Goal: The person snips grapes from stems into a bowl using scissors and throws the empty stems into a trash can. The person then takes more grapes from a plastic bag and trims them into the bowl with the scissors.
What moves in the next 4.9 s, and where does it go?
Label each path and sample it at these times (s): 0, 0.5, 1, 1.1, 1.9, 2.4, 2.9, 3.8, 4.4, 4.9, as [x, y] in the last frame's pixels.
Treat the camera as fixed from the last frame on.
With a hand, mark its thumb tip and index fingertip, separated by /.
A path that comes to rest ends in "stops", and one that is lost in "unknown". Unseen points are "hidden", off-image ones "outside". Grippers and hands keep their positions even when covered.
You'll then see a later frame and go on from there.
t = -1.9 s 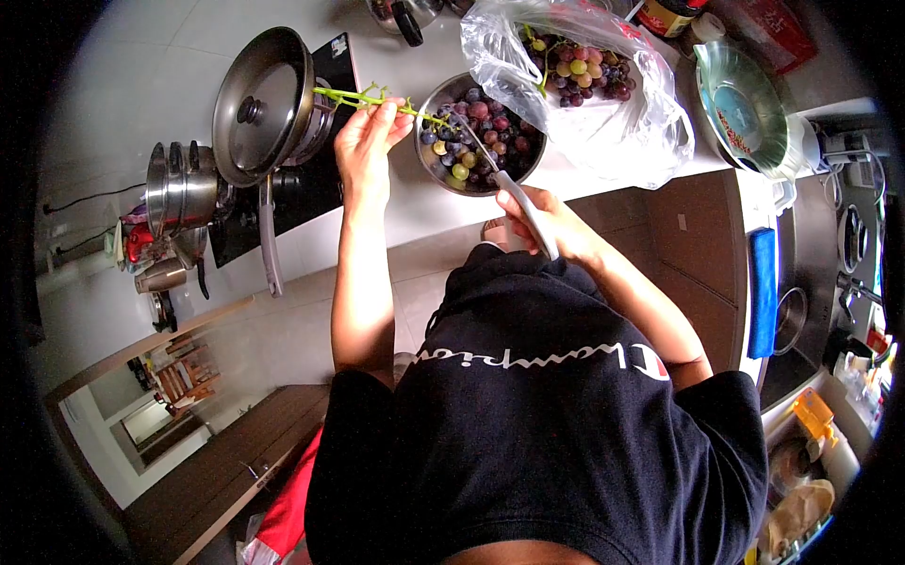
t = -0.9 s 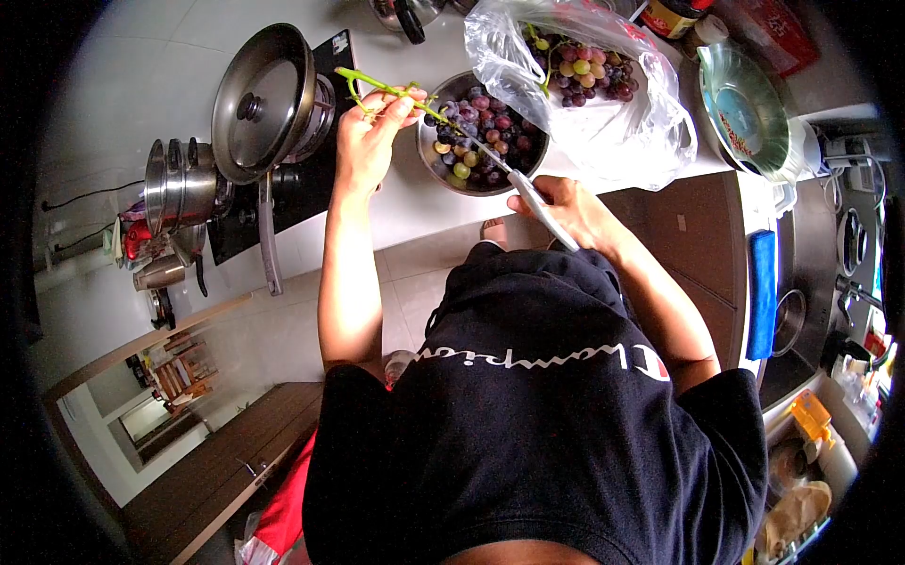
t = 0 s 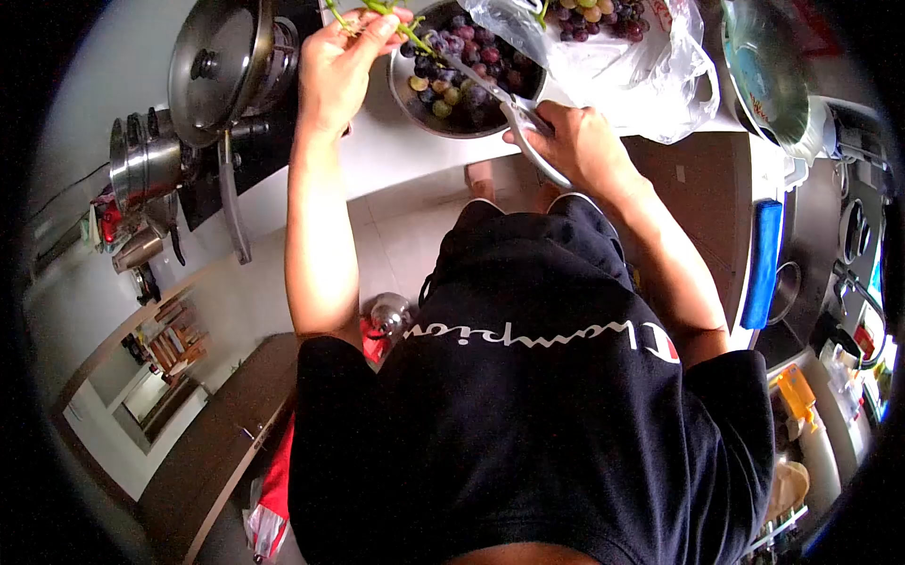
grey-handled kitchen scissors: [512, 110] [536, 120] [505, 127] [502, 127] [485, 132] [495, 120] [504, 108] [491, 119] [497, 120] [500, 100]
long green grape stem: [392, 20] [364, 26] [342, 34] [340, 35] [341, 25] [365, 16] [393, 9] [353, 13] [339, 16] [345, 7]
left hand: [386, 22]/[400, 19] [356, 26]/[373, 19] [336, 36]/[353, 28] [334, 38]/[353, 29] [342, 29]/[355, 22] [377, 23]/[385, 21] [411, 21]/[407, 23] [359, 11]/[365, 14] [337, 15]/[347, 18] [344, 4]/[353, 11]
right hand: [517, 138]/[545, 126] [529, 139]/[527, 157] [509, 128]/[507, 174] [505, 128]/[504, 173] [475, 159]/[504, 167] [488, 157]/[530, 144] [512, 142]/[552, 125] [485, 123]/[490, 168] [492, 135]/[503, 172] [491, 131]/[540, 125]

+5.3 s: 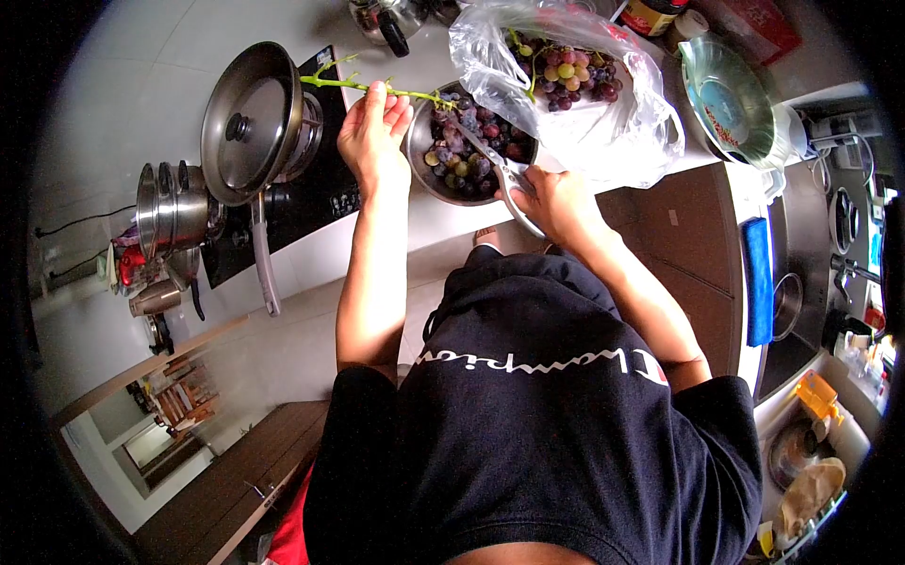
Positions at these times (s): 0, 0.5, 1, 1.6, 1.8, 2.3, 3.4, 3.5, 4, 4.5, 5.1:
grey-handled kitchen scissors: [503, 168] [506, 168] [507, 172] [506, 169] [505, 173] [507, 180] [518, 185] [515, 188] [506, 187] stops
long green grape stem: [378, 89] [375, 91] [370, 96] [368, 98] [368, 101] [366, 106] [367, 111] [368, 111] [377, 128] [391, 138] [384, 141]
left hand: [375, 86]/[381, 91] [374, 91]/[381, 92] [370, 94]/[377, 95] [368, 97]/[375, 96] [367, 99]/[375, 100] [347, 105]/[358, 104] [354, 110]/[367, 105] [357, 110]/[371, 103] [386, 130]/[391, 118] [405, 139]/[410, 126] [392, 141]/[396, 128]
right hand: [506, 195]/[535, 186] [502, 170]/[508, 211] [500, 186]/[515, 212] [516, 193]/[542, 179] [515, 199]/[538, 191] [511, 183]/[509, 223] [514, 205]/[527, 222] [510, 213]/[530, 220] [500, 208]/[520, 227] [502, 204]/[518, 224] [506, 194]/[519, 228]

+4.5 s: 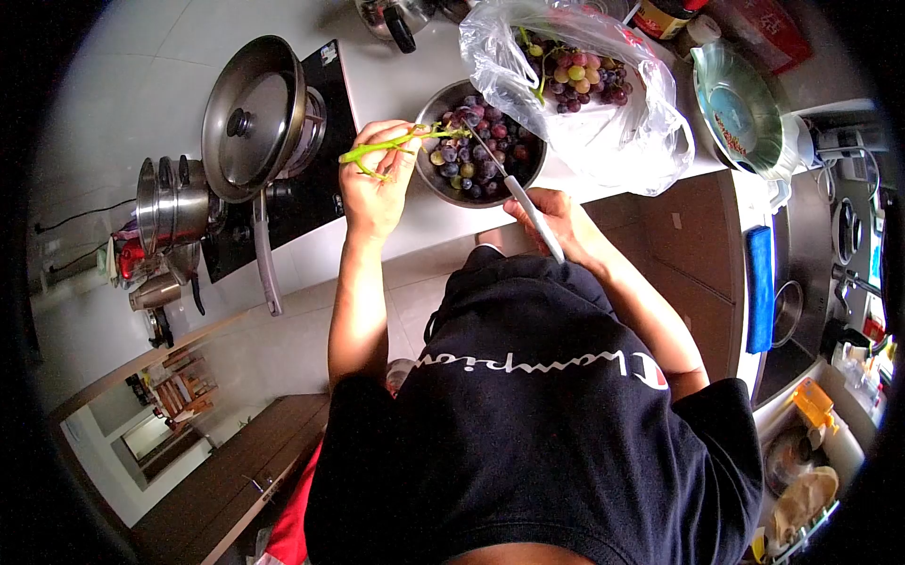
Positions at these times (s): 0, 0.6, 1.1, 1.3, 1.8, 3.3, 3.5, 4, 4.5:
grey-handled kitchen scissors: [513, 186] [513, 192] [514, 193] [515, 193] [533, 196] [518, 540] [521, 539] [619, 440] [612, 263]
long green grape stem: [397, 141] [390, 143] [392, 150] [395, 153] [364, 139] [561, 489] [564, 487] hidden hidden
left hand: [412, 142]/[418, 129] [399, 144]/[402, 130] [403, 151]/[408, 138] [410, 153]/[414, 138] [362, 140]/[367, 129] [567, 487]/[563, 488] [574, 486]/[570, 482] [605, 407]/[628, 390] [519, 187]/[532, 143]
right hand: [509, 209]/[525, 229] [514, 200]/[526, 234] [515, 195]/[524, 234] [515, 197]/[526, 235] [525, 218]/[536, 233] [515, 528]/[506, 531] [517, 528]/[512, 532] [601, 435]/[621, 434] [616, 276]/[635, 279]

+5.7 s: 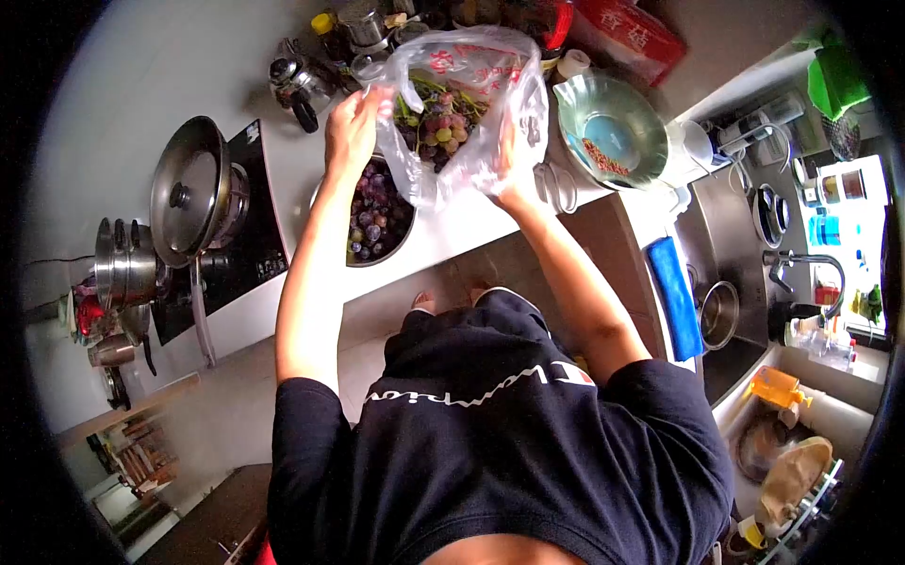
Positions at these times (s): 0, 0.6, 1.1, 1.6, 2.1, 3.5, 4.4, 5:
grey-handled kitchen scissors: [554, 184] [554, 184] [554, 184] hidden hidden [535, 166] [478, 178] [382, 219]
clear plastic bag of grapes: [455, 119] [415, 100] [432, 97] [469, 131] [453, 126] [443, 114] stops
bunch of small green grape sprigs: hidden hidden hidden hidden hidden [464, 100] [425, 109] [332, 187]
left hand: [379, 88]/[386, 96] [386, 111]/[366, 73] [371, 97]/[330, 60] [411, 144]/[390, 122] [477, 183]/[494, 155] [454, 95]/[456, 90] [410, 113]/[414, 117] [318, 200]/[325, 197]
right hand: [467, 171]/[509, 115] [426, 54]/[421, 45] [502, 90]/[487, 71] [550, 211]/[563, 186] [545, 232]/[556, 222] [558, 163]/[514, 187] [503, 175]/[456, 202] [402, 210]/[384, 249]

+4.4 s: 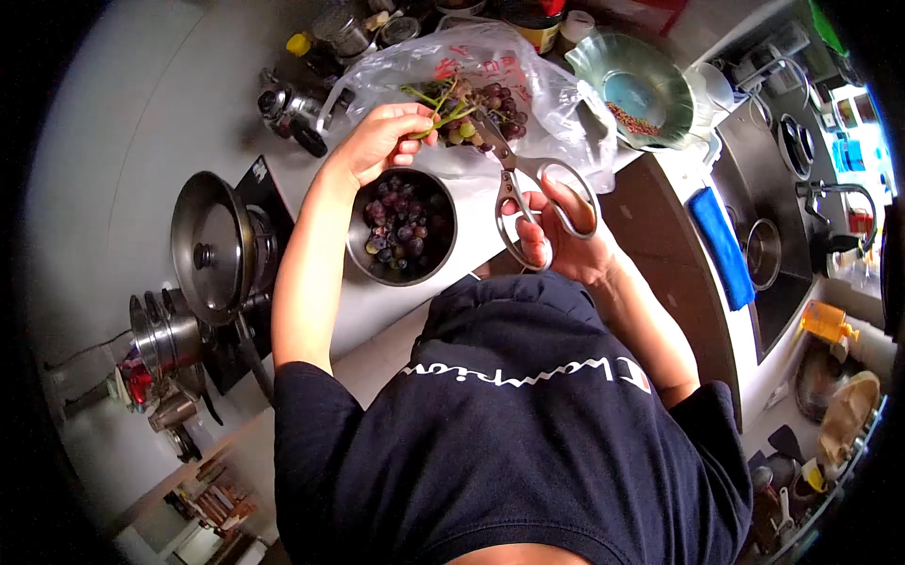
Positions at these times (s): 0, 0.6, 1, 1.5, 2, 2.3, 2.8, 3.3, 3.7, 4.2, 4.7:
grey-handled kitchen scissors: [523, 181] [423, 245] [432, 243] [516, 140] [515, 170] [510, 176] [515, 171] [524, 166] [504, 169] [494, 173] [494, 185]
bunch of small green grape sprigs: [444, 113] [364, 216] [361, 214] [443, 82] [423, 135] [440, 136] [439, 132] [434, 123] [420, 118] [422, 117] [429, 128]
left hand: [429, 122]/[433, 124] [353, 233]/[358, 228] [352, 231]/[358, 227] [438, 90]/[439, 89] [419, 147]/[401, 145] [443, 143]/[428, 142] [449, 150]/[433, 150] [447, 145]/[440, 149] [434, 135]/[429, 142] [440, 132]/[440, 142] [448, 143]/[446, 156]
right hand: [549, 173]/[505, 210] [449, 230]/[439, 273] [449, 244]/[447, 270] [523, 144]/[512, 173] [516, 182]/[517, 208] [510, 188]/[512, 212] [519, 185]/[516, 211] [535, 167]/[516, 204] [518, 157]/[502, 207] [513, 164]/[492, 209] [499, 197]/[491, 224]

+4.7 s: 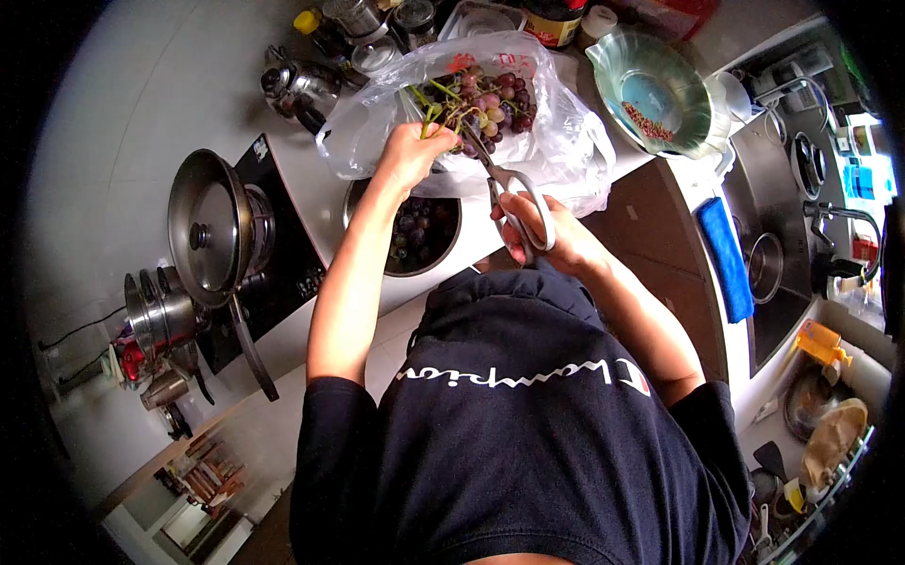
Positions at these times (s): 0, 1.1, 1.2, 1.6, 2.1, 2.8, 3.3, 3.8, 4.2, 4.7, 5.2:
grey-handled kitchen scissors: [505, 184] [539, 206] [531, 198] [528, 203] [527, 207] [519, 195] [524, 198] [495, 159] [467, 141] [467, 137] [483, 152]
bunch of small green grape sprigs: [438, 117] [477, 138] [479, 138] [481, 142] [478, 139] [472, 135] [471, 136] [437, 65] [432, 58] [444, 79] [440, 80]
left hand: [458, 134]/[454, 147] [490, 150]/[480, 157] [490, 152]/[480, 157] [490, 155]/[479, 158] [479, 146]/[471, 152] [473, 141]/[473, 147] [474, 144]/[473, 150] [451, 70]/[426, 87] [434, 54]/[429, 66] [437, 88]/[429, 77] [435, 90]/[430, 73]
right hand: [508, 196]/[498, 222] [539, 199]/[529, 229] [542, 189]/[527, 227] [529, 192]/[526, 217] [544, 192]/[523, 239] [547, 175]/[512, 224] [527, 186]/[521, 212] [513, 140]/[481, 191] [479, 118]/[448, 157] [471, 117]/[455, 147] [481, 141]/[478, 170]

